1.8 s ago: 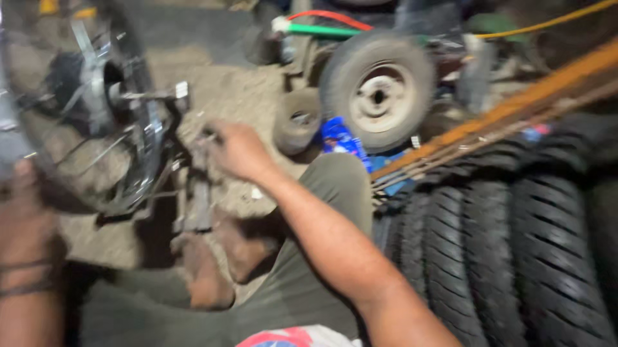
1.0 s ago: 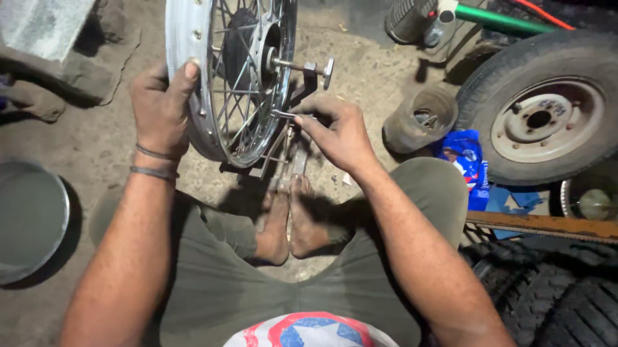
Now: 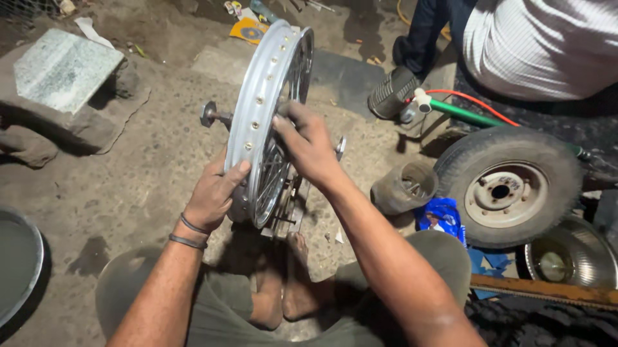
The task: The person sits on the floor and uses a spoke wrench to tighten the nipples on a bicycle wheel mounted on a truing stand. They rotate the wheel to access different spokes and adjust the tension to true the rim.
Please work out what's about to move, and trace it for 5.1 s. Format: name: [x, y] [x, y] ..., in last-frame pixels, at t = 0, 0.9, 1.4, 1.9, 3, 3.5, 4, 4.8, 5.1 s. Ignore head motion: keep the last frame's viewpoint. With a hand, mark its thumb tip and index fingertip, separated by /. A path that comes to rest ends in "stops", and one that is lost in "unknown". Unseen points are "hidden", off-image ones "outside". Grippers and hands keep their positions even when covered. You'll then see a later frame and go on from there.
small metal spoke wrench: [278, 118] [278, 118] [272, 172] [275, 153] [270, 169] [288, 147] [282, 157] [293, 168] [283, 160]
left hand: [244, 161]/[254, 142] [248, 152]/[254, 143] [249, 148]/[250, 139] [251, 157]/[252, 153] [247, 155]/[249, 142] [254, 159]/[253, 149] [254, 159]/[253, 150] [258, 161]/[256, 150] [256, 160]/[250, 163]
right hand: [276, 127]/[272, 122] [284, 119]/[301, 136] [283, 174]/[291, 184] [279, 165]/[278, 161] [285, 163]/[273, 170] [330, 92]/[317, 72] [279, 156]/[283, 151] [354, 142]/[327, 119] [300, 109]/[298, 102]

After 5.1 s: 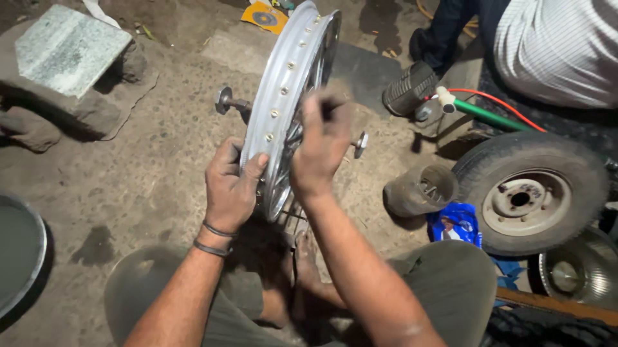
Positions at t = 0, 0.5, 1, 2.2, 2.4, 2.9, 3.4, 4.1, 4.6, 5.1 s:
silver spoked wheel: [290, 111] [278, 109] [281, 105] [278, 101] [284, 101] [283, 116] [285, 121] [294, 108] stops
small metal spoke wrench: [294, 154] [302, 144] [290, 149] [274, 161] [270, 179] [285, 156] [287, 157] [295, 154] [299, 148] [311, 153]
left hand: [264, 153]/[257, 155] [253, 146]/[256, 155] [251, 141]/[254, 142] [246, 143]/[249, 147] [248, 141]/[247, 155] [259, 135]/[259, 140] [258, 133]/[257, 136] [272, 136]/[282, 134] [273, 135]/[282, 135] [270, 139]/[284, 136]
right hand: [315, 100]/[313, 92] [295, 145]/[299, 138] [279, 153]/[287, 141] [278, 165]/[284, 160] [267, 178]/[275, 188] [278, 163]/[293, 164] [302, 155]/[298, 158] [293, 153]/[290, 158] [305, 151]/[296, 145] [309, 148]/[306, 141]

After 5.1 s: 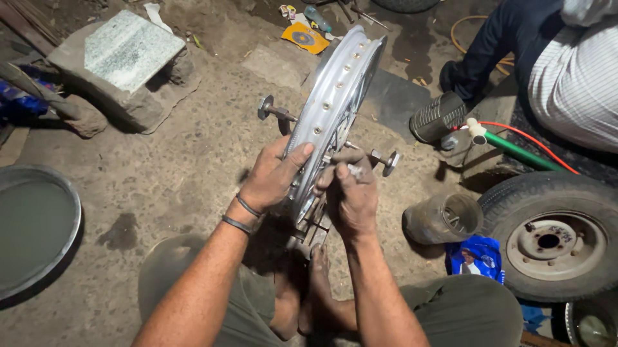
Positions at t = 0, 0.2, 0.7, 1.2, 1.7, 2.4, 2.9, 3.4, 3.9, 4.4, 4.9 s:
small metal spoke wrench: [344, 167] [336, 141] [341, 148] [335, 145] [313, 192] [335, 150] [315, 180] [324, 151] [314, 169] [329, 147] [327, 159]
left hand: [308, 149]/[319, 147] [310, 148]/[317, 139] [302, 150]/[301, 135] [298, 158]/[311, 147] [303, 149]/[308, 136] [301, 147]/[315, 139] [299, 151]/[301, 135] [295, 153]/[299, 139] [294, 155]/[296, 142] [295, 151]/[293, 144] [296, 154]/[299, 158]
right hand: [343, 161]/[340, 155] [338, 120]/[333, 112] [345, 140]/[353, 138] [344, 128]/[344, 134] [326, 192]/[323, 202] [350, 126]/[339, 146] [321, 184]/[320, 192] [322, 159]/[324, 153] [310, 176]/[310, 165] [330, 149]/[334, 142] [323, 163]/[328, 156]

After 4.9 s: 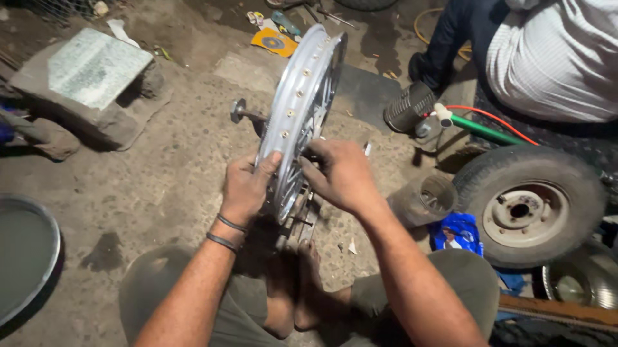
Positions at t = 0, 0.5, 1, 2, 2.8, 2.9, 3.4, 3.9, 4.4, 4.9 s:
silver spoked wheel: [299, 120] [299, 124] [302, 125] [297, 124] [299, 123] [300, 123] [297, 129] [292, 120] [284, 123] [275, 127]
small metal spoke wrench: [305, 159] [295, 172] [299, 170] [299, 167] [293, 167] [300, 159] [303, 144] [307, 128] [291, 132] [289, 154]
left hand: [276, 158]/[280, 162] [276, 157]/[278, 152] [278, 153]/[281, 162] [277, 147]/[279, 145] [275, 149]/[289, 150] [269, 150]/[279, 158] [266, 161]/[273, 165] [260, 169]/[255, 154] [251, 169]/[255, 170] [240, 169]/[241, 171]
right hand: [302, 163]/[307, 156] [296, 174]/[309, 171] [298, 173]/[310, 181] [304, 169]/[302, 177] [295, 169]/[289, 173] [300, 161]/[294, 163] [315, 89]/[305, 93] [301, 137]/[314, 119] [292, 139]/[297, 128] [292, 155]/[305, 170]

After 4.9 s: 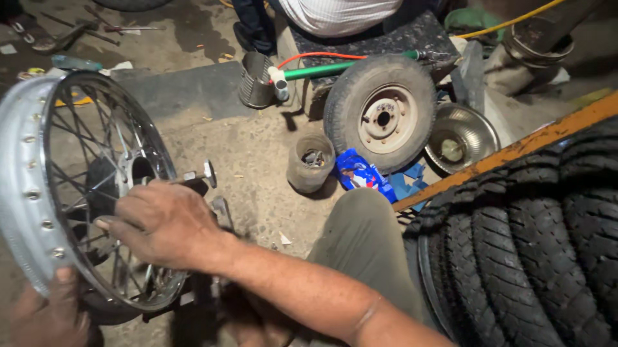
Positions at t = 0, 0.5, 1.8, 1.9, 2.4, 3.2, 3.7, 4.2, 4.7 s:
silver spoked wheel: [89, 193] [88, 179] [89, 185] [85, 183] [83, 189] [84, 196] [92, 191] [92, 188] [84, 187]
small metal spoke wrench: [100, 227] [124, 217] [110, 236] [112, 238] [114, 237] [138, 243] [104, 240] [117, 227] [132, 254]
left hand: [71, 267]/[82, 264] [69, 247]/[95, 258] [80, 256]/[79, 244] [78, 255]/[73, 241] [72, 256]/[65, 237] [75, 257]/[76, 242] [86, 255]/[93, 250] [87, 252]/[90, 246] [73, 255]/[74, 246]
right hand: [105, 227]/[140, 228] [126, 216]/[150, 227] [118, 238]/[114, 229] [124, 239]/[117, 234] [134, 238]/[124, 229] [132, 251]/[128, 244] [100, 196]/[72, 156] [112, 233]/[112, 222] [129, 248]/[133, 249]

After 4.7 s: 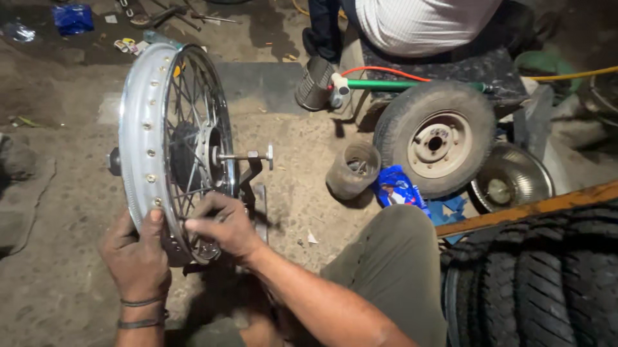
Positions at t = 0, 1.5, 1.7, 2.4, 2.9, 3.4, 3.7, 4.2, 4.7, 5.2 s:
silver spoked wheel: [178, 154] [179, 152] [180, 154] [176, 149] [182, 151] [183, 157] [189, 157] [163, 166] [173, 166] [175, 169]
small metal spoke wrench: [198, 221] [185, 202] [193, 219] [187, 213] [195, 223] [192, 228] [201, 235] [196, 238] [235, 122] [244, 141]
left hand: [158, 209]/[157, 202] [161, 211]/[170, 210] [160, 212]/[171, 214] [157, 207]/[166, 209] [157, 205]/[171, 213] [163, 217]/[171, 216] [166, 215]/[175, 216] [157, 216]/[165, 219] [148, 145]/[141, 126] [182, 255]/[176, 223]
right hand: [197, 215]/[199, 217] [190, 206]/[195, 196] [194, 221]/[203, 213] [190, 216]/[203, 203] [192, 217]/[211, 221] [190, 233]/[210, 226] [198, 236]/[219, 241] [195, 240]/[218, 239] [240, 130]/[246, 131] [241, 132]/[249, 133]

